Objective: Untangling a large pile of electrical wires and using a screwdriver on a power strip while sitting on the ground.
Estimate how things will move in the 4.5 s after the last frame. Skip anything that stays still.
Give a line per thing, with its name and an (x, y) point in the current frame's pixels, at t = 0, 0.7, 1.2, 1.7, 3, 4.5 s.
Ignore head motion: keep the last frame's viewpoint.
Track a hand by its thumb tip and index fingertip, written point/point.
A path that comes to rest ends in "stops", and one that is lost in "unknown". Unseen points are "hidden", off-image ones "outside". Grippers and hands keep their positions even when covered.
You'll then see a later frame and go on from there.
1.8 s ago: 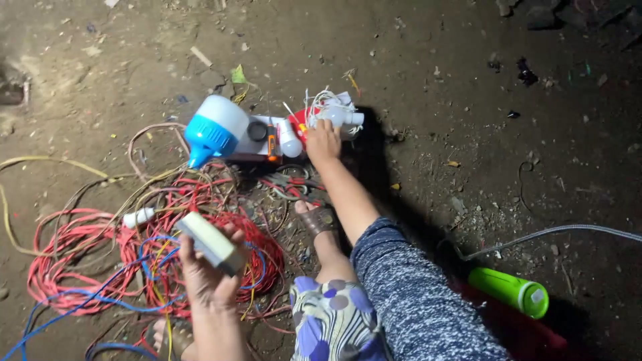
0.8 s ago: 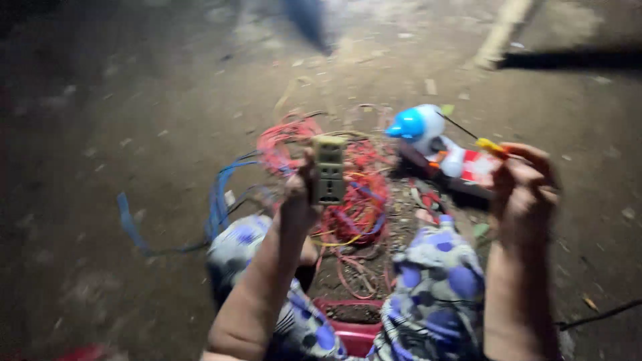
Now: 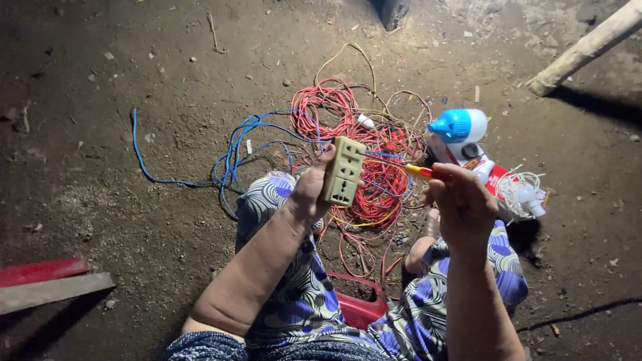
beige power strip: (345, 171) (360, 179) (360, 179) (366, 184) (365, 175) (363, 175)
yellow and red screwdriver: (414, 169) (414, 168) (410, 170) (427, 171) (427, 170) (424, 174)
left hand: (328, 146)/(353, 151) (349, 157)/(366, 163) (352, 146)/(366, 161) (351, 158)/(372, 169) (354, 145)/(369, 157) (350, 154)/(338, 168)
right hand: (433, 182)/(439, 167) (436, 179)/(434, 159) (424, 180)/(431, 167) (448, 181)/(459, 172) (453, 176)/(456, 164) (448, 180)/(448, 165)

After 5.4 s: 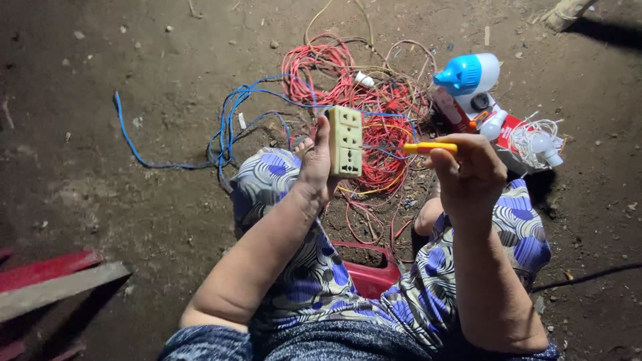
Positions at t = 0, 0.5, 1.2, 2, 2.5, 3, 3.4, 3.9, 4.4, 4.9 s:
beige power strip: (346, 142) (361, 146) (345, 201) stops
yellow and red screwdriver: (416, 147) (514, 131) (550, 190) (543, 178) (536, 178) (535, 175) (528, 183) (468, 175) (483, 172) (473, 174)
white bulb socket with tan cord: (366, 81) (366, 81) (366, 81) (372, 113) (415, 89) (389, 38) (447, 171) (443, 162) (453, 166) (446, 170)
small white socket cap: (359, 77) (359, 77) (359, 77) hidden hidden hidden hidden (417, 161) (426, 168) (418, 172)
left hand: (323, 119)/(318, 134) (363, 146)/(358, 142) (361, 93)/(365, 87) (365, 126)/(364, 108) (409, 106)/(410, 84) (393, 54)/(359, 25) (448, 191)/(456, 151) (435, 176)/(433, 139) (436, 184)/(435, 157) (424, 196)/(430, 173)
right hand: (436, 151)/(441, 138) (547, 131)/(548, 128) (585, 183)/(576, 178) (581, 189)/(574, 180) (576, 178)/(548, 170) (580, 160)/(544, 157) (525, 183)/(503, 162) (431, 172)/(447, 159) (462, 162)/(455, 162) (455, 173)/(445, 162)

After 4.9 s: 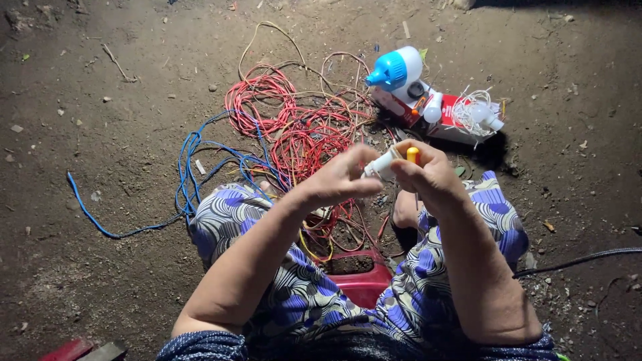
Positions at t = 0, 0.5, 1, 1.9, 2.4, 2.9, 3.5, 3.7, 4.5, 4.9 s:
yellow and red screwdriver: (413, 158) (431, 147) (422, 151) (406, 160) (389, 162) (392, 156) (384, 158) (375, 161) stops
white bulb socket with tan cord: (386, 162) (403, 153) (398, 166) (341, 140) (342, 142) (343, 141) (343, 139) (345, 139) (343, 137) (341, 135)
small white socket cap: (371, 169) (366, 179) (315, 232) hidden hidden hidden hidden hidden hidden hidden
left hand: (378, 190)/(380, 168) (369, 167)/(373, 170) (374, 153)/(385, 162) (329, 126)/(339, 139) (329, 127)/(342, 142) (331, 128)/(341, 143) (331, 127)/(341, 141) (332, 126)/(342, 141) (333, 127)/(334, 136) (331, 124)/(332, 133)
right hand: (397, 163)/(389, 154) (415, 145)/(404, 144) (414, 138)/(401, 168) (422, 156)/(408, 155) (391, 162)/(385, 159) (382, 159)/(379, 149) (374, 159)/(384, 153) (367, 163)/(374, 157) (370, 163)/(384, 167) (367, 164)/(372, 155)

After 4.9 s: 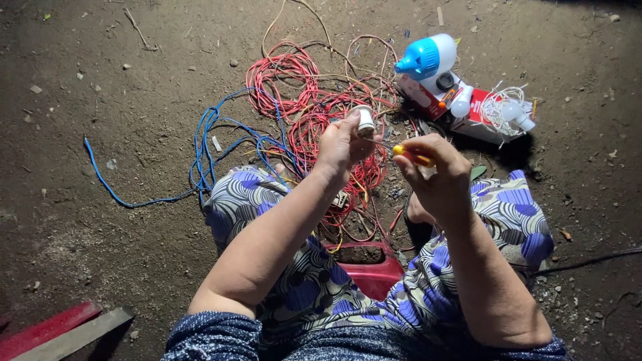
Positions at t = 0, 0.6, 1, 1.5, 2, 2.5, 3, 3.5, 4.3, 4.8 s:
yellow and red screwdriver: (403, 151) (399, 151) (414, 145) (448, 133) (417, 159) (419, 158) (410, 155) (411, 154) (409, 156) (418, 157)
white bulb socket with tan cord: (363, 121) (359, 116) (359, 116) (374, 125) (361, 135) (369, 147) (375, 146) stops
left hand: (355, 108)/(354, 118) (350, 107)/(352, 119) (350, 106)/(352, 119) (371, 117)/(379, 104) (360, 104)/(371, 128) (380, 111)/(378, 138) (386, 117)/(383, 137) stops
right hand: (393, 155)/(400, 145) (392, 155)/(397, 145) (403, 150)/(415, 143) (460, 134)/(456, 128) (409, 158)/(416, 154) (410, 156)/(415, 154) (400, 157)/(404, 153) (400, 156)/(407, 152) (401, 156)/(405, 152) (408, 153)/(414, 155)

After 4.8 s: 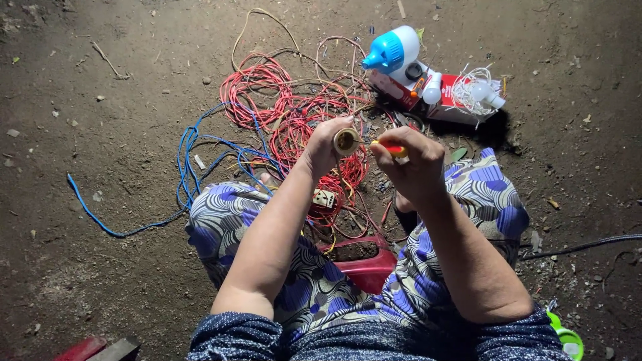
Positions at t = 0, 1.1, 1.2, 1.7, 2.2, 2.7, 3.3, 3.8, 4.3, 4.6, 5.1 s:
yellow and red screwdriver: (381, 146) (383, 134) (385, 132) (397, 126) (389, 132) (391, 143) (392, 153) (389, 153) (386, 154) (389, 152) (408, 138)
white bulb socket with tan cord: (346, 141) (365, 130) (366, 127) (374, 121) (368, 128) (371, 142) (375, 153) (372, 154) (370, 155) (372, 152) (368, 156)
left hand: (352, 114)/(346, 133) (362, 106)/(365, 104) (343, 98)/(361, 102) (316, 149)/(305, 144) (326, 146)/(311, 143) (303, 142)/(298, 142) (320, 151)/(319, 148) (302, 153)/(298, 153) (312, 153)/(307, 143) (312, 146)/(303, 156) (303, 141)/(304, 144)
right hand: (372, 145)/(377, 146) (356, 144)/(367, 117) (358, 143)/(372, 120) (368, 136)/(380, 106) (363, 142)/(370, 113) (378, 155)/(375, 125) (378, 165)/(378, 140) (377, 167)/(375, 137) (376, 168)/(374, 138) (380, 167)/(376, 136) (375, 170)/(367, 139)

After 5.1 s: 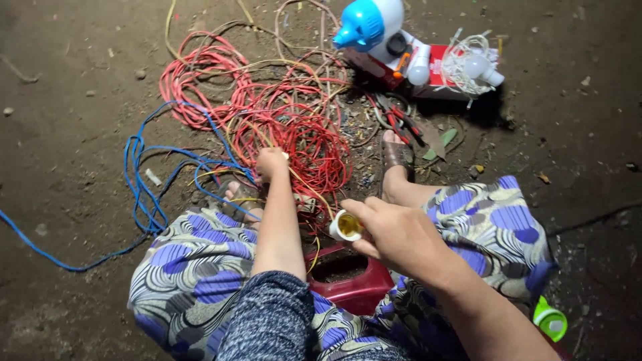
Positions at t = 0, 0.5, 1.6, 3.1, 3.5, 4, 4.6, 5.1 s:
yellow and red screwdriver: (396, 218) (428, 216) hidden hidden (382, 261) (376, 252) (569, 139) (456, 90)
white bulb socket with tan cord: (346, 226) (365, 264) (367, 234) (347, 239) (345, 243) (345, 239) (268, 181) hidden
small white socket cap: (285, 156) (323, 161) (349, 220) (319, 223) (314, 233) (317, 223) (261, 172) hidden
left hand: (274, 149)/(276, 152) (267, 102)/(265, 100) (334, 181)/(337, 184) (323, 238)/(320, 200) (326, 248)/(319, 206) (332, 236)/(324, 197) (265, 189)/(277, 165) (258, 154)/(255, 149)
right hand: (357, 243)/(345, 201) (394, 228)/(409, 174) unknown

